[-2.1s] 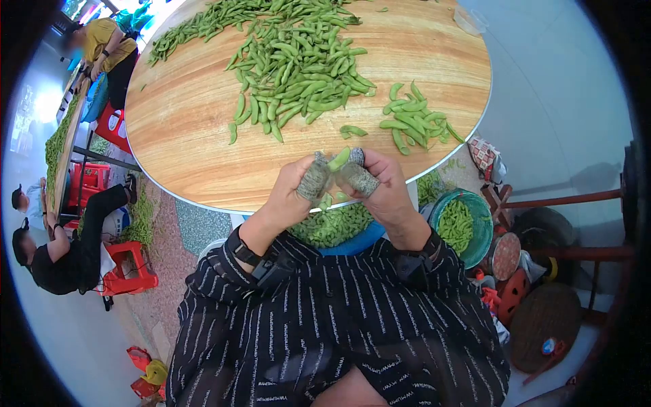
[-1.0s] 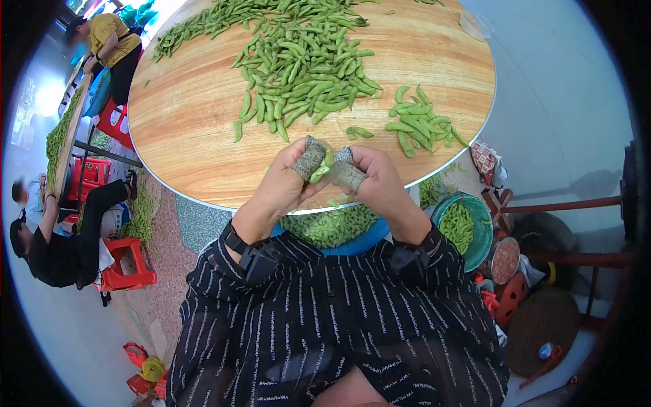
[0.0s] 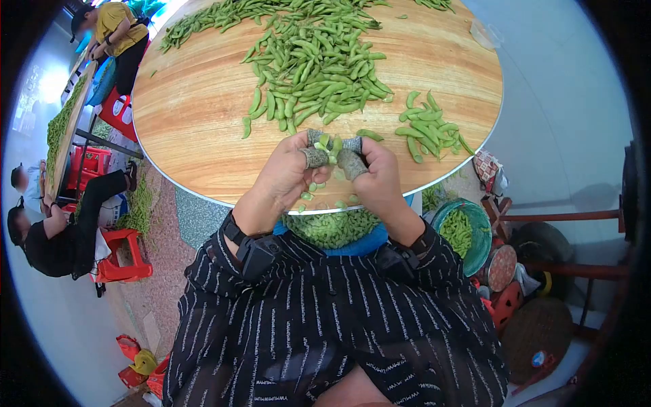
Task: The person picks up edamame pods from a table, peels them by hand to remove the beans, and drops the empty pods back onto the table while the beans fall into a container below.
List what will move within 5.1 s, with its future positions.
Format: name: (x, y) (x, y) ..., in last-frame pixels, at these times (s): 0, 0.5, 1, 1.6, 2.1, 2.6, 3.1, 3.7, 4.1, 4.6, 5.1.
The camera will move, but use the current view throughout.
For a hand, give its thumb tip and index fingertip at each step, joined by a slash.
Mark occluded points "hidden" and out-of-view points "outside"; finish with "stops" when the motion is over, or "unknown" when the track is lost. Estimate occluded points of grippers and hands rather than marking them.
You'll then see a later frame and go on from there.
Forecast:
green edamame pod: (331, 148) (335, 143) (329, 146) (327, 152) (412, 115) hidden hidden hidden hidden hidden hidden
green edamame pod: (291, 125) (291, 125) (291, 125) (291, 125) (291, 125) (291, 125) (307, 139) (331, 160) (334, 163) (336, 163) (340, 163)
small heap of empty pods: (429, 128) (429, 128) (429, 128) (429, 128) (426, 124) (448, 120) (459, 121) stops
left hand: (328, 149)/(330, 141) (330, 161)/(331, 143) (329, 150)/(330, 144) (327, 152)/(329, 136) (300, 169)/(305, 153) (339, 210)/(352, 195) (289, 132)/(297, 120) (321, 183)/(322, 157) (323, 181)/(323, 160) (322, 184)/(328, 160) (333, 187)/(332, 164)
right hand: (348, 166)/(343, 156) (351, 157)/(341, 148) (349, 163)/(340, 154) (345, 164)/(338, 151) (424, 135)/(423, 125) (416, 132)/(408, 119) (395, 154)/(393, 136) (341, 175)/(334, 158) (338, 175)/(331, 167) (344, 173)/(337, 169) (346, 176)/(339, 168)

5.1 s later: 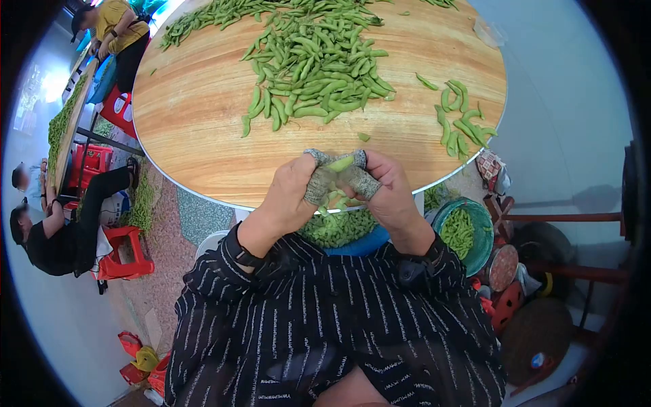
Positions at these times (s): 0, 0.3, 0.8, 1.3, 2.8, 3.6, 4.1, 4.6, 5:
green edamame pod: (340, 164) (336, 168) (346, 162) (334, 164) (419, 138) stops
green edamame pod: (310, 112) (310, 112) (310, 112) (310, 112) (312, 109) (338, 157) (341, 161) (342, 153) (344, 161)
left hand: (332, 188)/(331, 164) (322, 161)/(331, 164) (332, 179)/(320, 162) (324, 177)/(321, 173) (310, 120)/(302, 112) (327, 164)/(322, 156) (333, 178)/(326, 156) (318, 153)/(334, 167) (337, 196)/(330, 170)
right hand: (345, 177)/(338, 169) (342, 183)/(336, 178) (349, 175)/(346, 168) (334, 183)/(326, 174) (378, 155)/(377, 141) (342, 175)/(337, 172) (350, 174)/(342, 165) (347, 172)/(341, 161) (358, 169)/(349, 155)

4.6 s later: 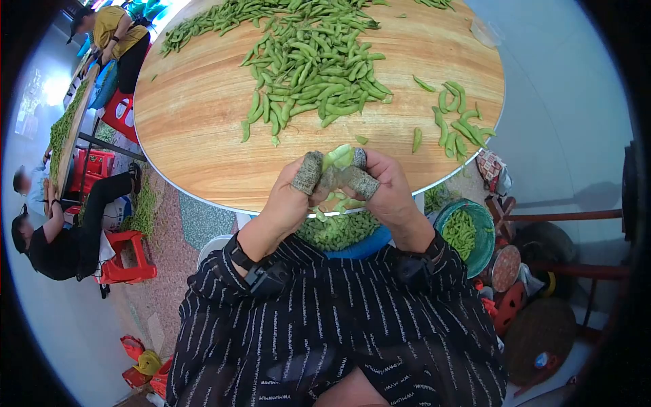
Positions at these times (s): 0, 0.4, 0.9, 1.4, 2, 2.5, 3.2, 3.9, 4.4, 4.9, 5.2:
green edamame pod: (338, 157) (340, 164) (340, 162) (333, 166) (329, 165) (339, 171) (335, 164) (338, 157) (345, 154) (333, 161) (326, 165)
left hand: (315, 157)/(331, 170) (335, 199)/(328, 173) (328, 189)/(320, 174) (331, 191)/(320, 180) (325, 178)/(319, 167) (324, 190)/(324, 173) (322, 184)/(320, 165) (327, 172)/(336, 159) (318, 161)/(318, 149) (324, 170)/(325, 162) (323, 170)/(320, 157)
right hand: (344, 175)/(337, 165) (355, 171)/(346, 158) (347, 183)/(339, 178) (338, 191)/(329, 183) (347, 179)/(339, 173) (349, 175)/(340, 168) (343, 183)/(334, 169) (351, 164)/(344, 159) (355, 163)/(349, 153) (341, 187)/(333, 172) (337, 176)/(330, 170)

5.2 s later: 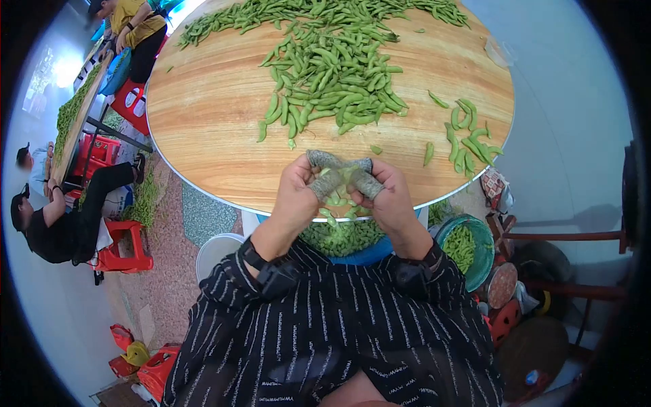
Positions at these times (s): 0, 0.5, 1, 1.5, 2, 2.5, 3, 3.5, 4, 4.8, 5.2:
green edamame pod: (344, 171) (343, 165) (380, 157) (414, 145) hidden hidden hidden hidden hidden hidden hidden
green edamame pod: (292, 126) (292, 126) (292, 126) (292, 126) (287, 125) (288, 143) (328, 174) (340, 173) (353, 174) (346, 176) (347, 173)
left hand: (341, 176)/(338, 163) (328, 164)/(327, 156) (342, 200)/(348, 183) (285, 153)/(282, 145) (292, 134)/(281, 131) (288, 160)/(280, 152) (319, 191)/(312, 178) (320, 200)/(317, 178) (332, 178)/(356, 190) (340, 196)/(333, 176) (345, 192)/(339, 180)
right hand: (353, 183)/(347, 176) (372, 179)/(370, 148) (387, 169)/(385, 145) (387, 161)/(375, 148) (417, 167)/(414, 154) (339, 163)/(331, 153) (347, 183)/(337, 182) (354, 176)/(345, 170) (358, 177)/(352, 168) (351, 186)/(346, 180) (351, 184)/(346, 179)

